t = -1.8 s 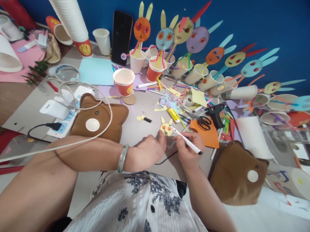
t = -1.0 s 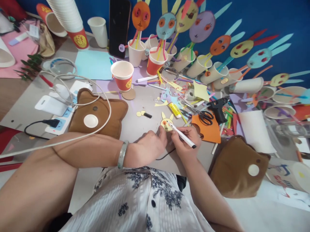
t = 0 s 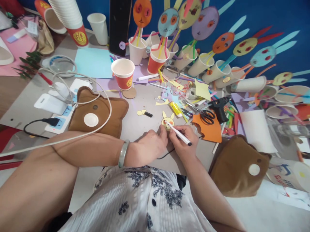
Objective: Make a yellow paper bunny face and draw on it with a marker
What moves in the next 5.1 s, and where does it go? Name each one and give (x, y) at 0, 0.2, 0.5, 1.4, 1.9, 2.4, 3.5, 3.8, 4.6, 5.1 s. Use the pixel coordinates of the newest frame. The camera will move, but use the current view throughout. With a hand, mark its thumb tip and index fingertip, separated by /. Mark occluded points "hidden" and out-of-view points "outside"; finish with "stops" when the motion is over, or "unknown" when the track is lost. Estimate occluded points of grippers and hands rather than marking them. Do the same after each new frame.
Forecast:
white marker with black end: (180, 135) (179, 135) (180, 134) (183, 134) (181, 134) (183, 135) (184, 134) (183, 134) (191, 134) (189, 133)
right hand: (170, 129)/(172, 129) (170, 129)/(172, 129) (171, 129)/(173, 129) (172, 129)/(174, 129) (172, 129)/(174, 129) (173, 129)/(175, 130) (174, 129)/(177, 129) (174, 129)/(176, 130) (182, 127)/(185, 128) (179, 128)/(181, 128)

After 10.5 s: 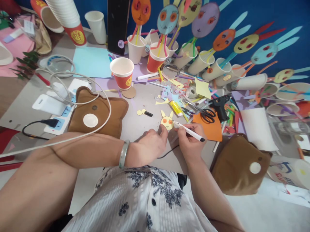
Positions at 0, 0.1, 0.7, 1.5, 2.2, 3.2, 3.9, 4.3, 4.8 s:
white marker with black end: (190, 132) (189, 132) (189, 132) (189, 132) (194, 132) (205, 138) (201, 136) stops
right hand: (180, 126)/(182, 128) (180, 126)/(182, 128) (179, 126)/(182, 128) (179, 126)/(181, 127) (184, 126)/(187, 126) (194, 131)/(198, 130) (190, 130)/(195, 129) (189, 130)/(193, 129) (187, 130)/(191, 129)

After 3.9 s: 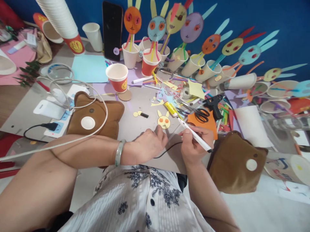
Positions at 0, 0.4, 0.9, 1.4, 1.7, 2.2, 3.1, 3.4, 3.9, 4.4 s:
white marker with black end: (195, 135) (194, 135) (193, 134) (192, 134) (192, 135) (194, 135) (193, 132) (192, 131) (190, 129) (188, 132)
black marker cap: (144, 115) (144, 115) (144, 115) (144, 115) (144, 115) (150, 117) (163, 120) (164, 122) (167, 120) (170, 123)
left hand: (158, 139)/(162, 134) (157, 139)/(161, 134) (157, 140)/(161, 135) (157, 140)/(160, 136) (156, 138)/(159, 135) (153, 124)/(155, 125) (161, 119)/(161, 120) (161, 121)/(163, 121) (168, 124)/(168, 125) (177, 112)/(172, 120)

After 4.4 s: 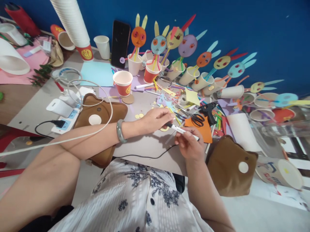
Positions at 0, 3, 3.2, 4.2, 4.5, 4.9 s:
white marker with black end: (186, 133) hidden (208, 125) (212, 162) (214, 161) (231, 164)
black marker cap: (169, 124) hidden hidden (178, 155) (182, 157) (188, 160)
right hand: (186, 131)/(181, 131) (178, 141)/(175, 139) (206, 129)/(211, 132) (213, 161)/(211, 159) (206, 157)/(196, 156) unknown

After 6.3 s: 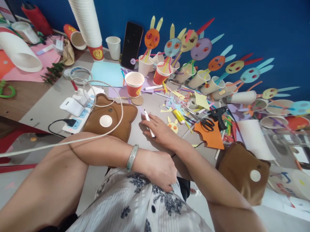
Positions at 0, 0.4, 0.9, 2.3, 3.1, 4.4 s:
white marker with black end: (150, 124) (156, 130) (177, 130) (195, 134) (183, 140) hidden
left hand: (171, 186)/(158, 180) (167, 180)/(157, 180) (179, 178)/(169, 173) (181, 126)/(177, 136) (176, 124)/(179, 128) (169, 146)/(165, 149)
right hand: (144, 131)/(140, 124) (152, 137)/(146, 132) (170, 134)/(164, 124) (191, 133)/(184, 133) (187, 133)/(173, 135) (205, 110)/(200, 112)

